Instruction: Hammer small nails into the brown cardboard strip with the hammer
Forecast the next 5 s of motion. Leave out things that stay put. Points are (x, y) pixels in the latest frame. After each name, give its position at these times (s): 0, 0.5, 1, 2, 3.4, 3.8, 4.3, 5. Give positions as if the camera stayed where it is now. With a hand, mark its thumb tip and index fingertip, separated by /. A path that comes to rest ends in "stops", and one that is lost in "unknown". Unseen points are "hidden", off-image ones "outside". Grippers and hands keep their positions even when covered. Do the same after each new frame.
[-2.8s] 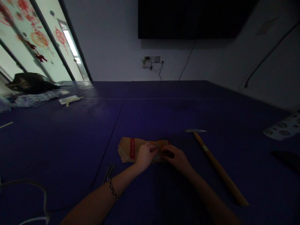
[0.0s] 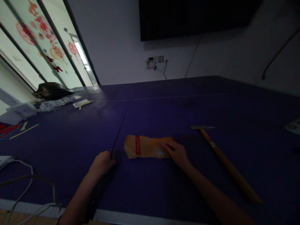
wooden-handled hammer: (217, 151) (217, 151) (217, 151) (217, 151) (217, 151) (218, 151) (218, 148) (184, 162)
bunch of small nails: (112, 156) (100, 152) (100, 151) (100, 156) stops
left hand: (112, 162)/(110, 166) (99, 157)/(97, 161) (104, 156)/(98, 158) (167, 148)/(168, 146) (163, 147)/(164, 149) stops
right hand: (164, 145)/(161, 146) (164, 145)/(161, 147) (164, 145)/(161, 146) (165, 147)/(162, 150) (188, 135)/(186, 135) (220, 158)/(227, 160) (214, 145)/(213, 146) (193, 195)/(193, 183)

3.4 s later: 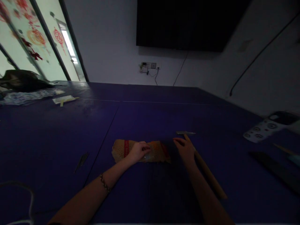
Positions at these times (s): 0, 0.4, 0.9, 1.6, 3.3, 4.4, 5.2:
wooden-handled hammer: (197, 156) (197, 154) (198, 153) (168, 166) (157, 169) (182, 172) (178, 173)
left hand: (150, 150)/(151, 152) (150, 150)/(151, 153) (150, 150)/(151, 153) (151, 150)/(152, 152) (151, 151)/(153, 151) (151, 151)/(152, 152) (148, 152)/(149, 145)
right hand: (174, 140)/(171, 139) (198, 160)/(203, 162) (194, 149)/(193, 150) (176, 196)/(175, 185) (160, 199)/(161, 188) (180, 193)/(184, 205) (177, 187)/(178, 201)

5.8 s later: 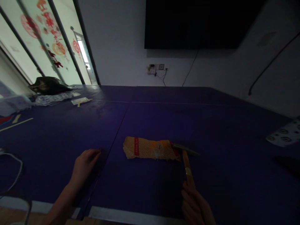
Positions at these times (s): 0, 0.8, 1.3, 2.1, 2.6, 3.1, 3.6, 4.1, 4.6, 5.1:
wooden-handled hammer: (188, 170) (188, 169) (187, 170) (184, 169) (179, 168) stops
small metal nail: hidden hidden (96, 160) (147, 141) (159, 145) stops
left hand: (100, 153)/(101, 153) (95, 157)/(95, 158) (95, 159)/(96, 160) (146, 141)/(148, 142) (157, 145)/(158, 146) (159, 148)/(159, 148) (160, 148)/(159, 148) (160, 147)/(160, 148) (158, 148)/(159, 151) (158, 149)/(158, 151)
right hand: (187, 188)/(186, 194) (187, 189)/(189, 198) (187, 190)/(188, 196) (181, 185)/(180, 188) (179, 188)/(177, 189) (178, 189)/(176, 190) (179, 188)/(177, 189) (180, 190)/(177, 188) (179, 188)/(178, 190) (179, 188)/(178, 191)

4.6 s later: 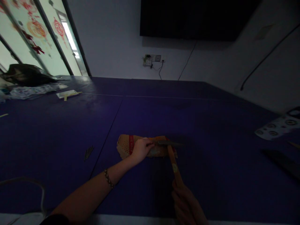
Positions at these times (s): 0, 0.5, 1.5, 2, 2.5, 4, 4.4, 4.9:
wooden-handled hammer: (174, 166) (175, 167) (175, 167) (176, 166) (170, 164) (167, 162) (167, 163) (179, 161)
right hand: (174, 187)/(173, 188) (175, 187)/(173, 188) (175, 187)/(172, 189) (174, 186)/(173, 186) (169, 191)/(165, 188) (165, 187)/(162, 186) (165, 189)/(162, 187) (178, 186)/(173, 182)

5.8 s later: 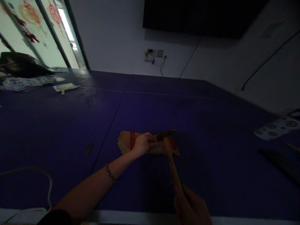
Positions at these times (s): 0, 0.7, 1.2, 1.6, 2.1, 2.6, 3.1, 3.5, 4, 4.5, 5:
wooden-handled hammer: (172, 162) (178, 159) (179, 162) (177, 162) (175, 161) (175, 161) (174, 161) (174, 161) (173, 161) stops
small metal nail: hidden hidden hidden hidden hidden hidden hidden hidden (82, 155) (152, 135) (153, 140)
left hand: (157, 144)/(157, 143) (157, 144)/(157, 142) (155, 146)/(155, 140) (151, 143)/(151, 134) (80, 160)/(85, 152) (81, 160)/(84, 148) (80, 161)/(80, 153) (70, 165)/(72, 160) (85, 156)/(84, 156) (150, 137)/(152, 133) (152, 141)/(154, 142)
right hand: (175, 185)/(168, 186) (179, 179)/(173, 178) (180, 175)/(174, 176) (178, 174)/(173, 177) (177, 177)/(170, 176) (176, 178)/(170, 177) (175, 176)/(169, 177) (174, 175)/(168, 177) (173, 174)/(167, 177) (172, 173)/(169, 183) (173, 173)/(169, 183)

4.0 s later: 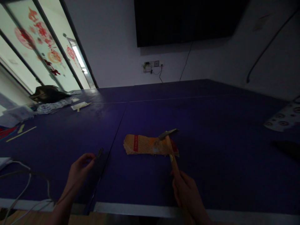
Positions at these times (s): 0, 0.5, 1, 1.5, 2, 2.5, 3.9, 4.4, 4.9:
wooden-handled hammer: (173, 159) (172, 159) (172, 158) (172, 158) (173, 158) (173, 158) (172, 159) (162, 160) (161, 161)
small metal nail: (95, 158) (153, 138) (155, 142) (156, 144) stops
left hand: (97, 159)/(96, 159) (152, 140)/(153, 136) (154, 143)/(156, 144) (155, 145)/(156, 145) (155, 145)/(155, 145) (154, 144)/(154, 144) (154, 144)/(154, 147) stops
right hand: (173, 171)/(170, 176) (172, 170)/(172, 181) (173, 170)/(173, 181) (173, 170)/(172, 179) (173, 170)/(173, 181) (173, 170)/(173, 181) (173, 177)/(170, 184) (161, 180)/(161, 186) (161, 182)/(160, 183)

